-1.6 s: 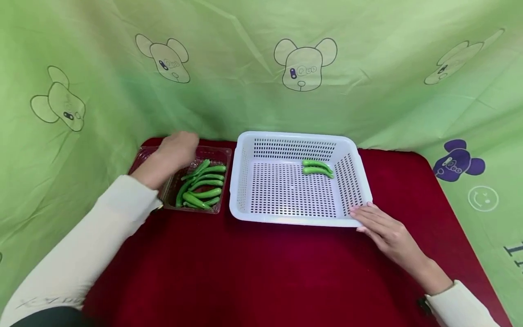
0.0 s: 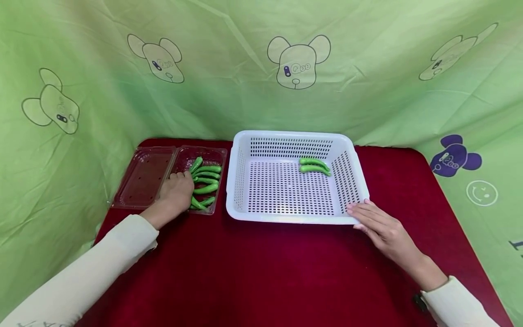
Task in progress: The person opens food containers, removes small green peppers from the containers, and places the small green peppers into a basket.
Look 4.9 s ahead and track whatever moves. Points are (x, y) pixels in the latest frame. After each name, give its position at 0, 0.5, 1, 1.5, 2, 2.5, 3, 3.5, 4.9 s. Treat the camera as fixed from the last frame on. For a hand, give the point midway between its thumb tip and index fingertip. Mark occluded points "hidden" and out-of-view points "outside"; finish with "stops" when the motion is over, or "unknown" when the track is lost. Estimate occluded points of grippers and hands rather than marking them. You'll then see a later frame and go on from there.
slender curved green pepper: hidden (187, 169) (201, 142) (243, 128) (288, 137) (318, 150) (325, 171) (326, 175) (314, 173)
left hand: (189, 187) (185, 176) (195, 147) (235, 131) (278, 137) (308, 150) (322, 167) (325, 174) (236, 144)

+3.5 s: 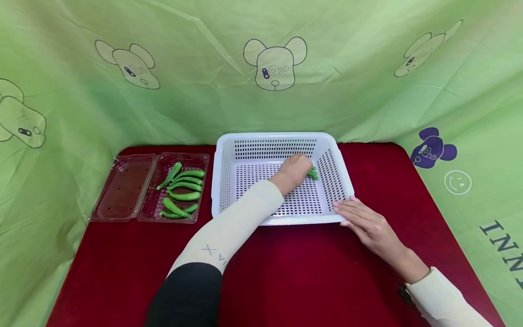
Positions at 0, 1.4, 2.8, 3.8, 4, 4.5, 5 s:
slender curved green pepper: (311, 174) (297, 175) stops
plump light green pepper: (174, 207) (174, 207) (179, 208) (177, 185) (182, 175) (199, 159) (230, 146)
left hand: (310, 173) (218, 148) (177, 204) (177, 183) (181, 173) (198, 158) (228, 144)

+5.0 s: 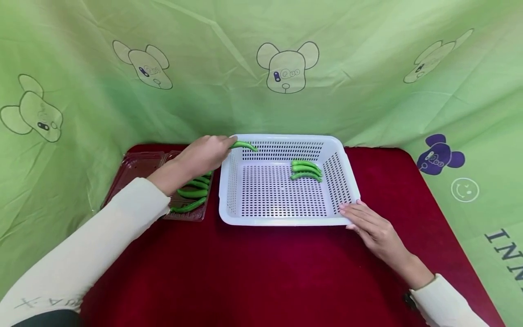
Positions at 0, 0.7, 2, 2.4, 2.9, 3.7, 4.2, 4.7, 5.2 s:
plump light green pepper: (242, 144) (294, 145) (316, 178) (317, 180) (316, 181) (308, 179) stops
left hand: (237, 143) (287, 146) (312, 178) (315, 179) (315, 179) (310, 169) (249, 141) (177, 163) (179, 176)

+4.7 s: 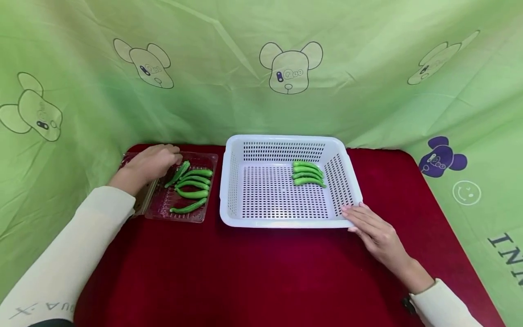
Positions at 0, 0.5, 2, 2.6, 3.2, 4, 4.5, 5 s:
small dark green pepper: (180, 173) (183, 169) (185, 170) (197, 159) (218, 146) (279, 148) (323, 163) (324, 185)
left hand: (178, 163) (179, 176) (183, 169) (187, 160) (213, 146) (273, 151) (315, 162) (318, 185)

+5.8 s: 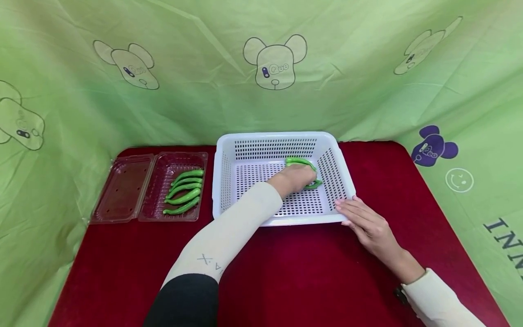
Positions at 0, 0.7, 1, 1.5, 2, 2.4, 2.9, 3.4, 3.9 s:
left hand: (308, 184) (305, 171) (246, 132) (186, 158) (194, 174) (194, 173) (193, 174) (196, 170) (190, 165)

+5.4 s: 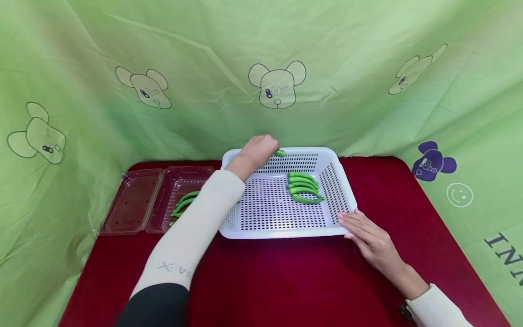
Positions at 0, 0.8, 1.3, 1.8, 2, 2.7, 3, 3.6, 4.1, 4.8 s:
tapered green pepper: (278, 153) (285, 172) hidden hidden hidden (276, 176) stops
left hand: (276, 154) (284, 171) (284, 176) (285, 177) (284, 177) (282, 159) (251, 139) (193, 175) (194, 193) (192, 199)

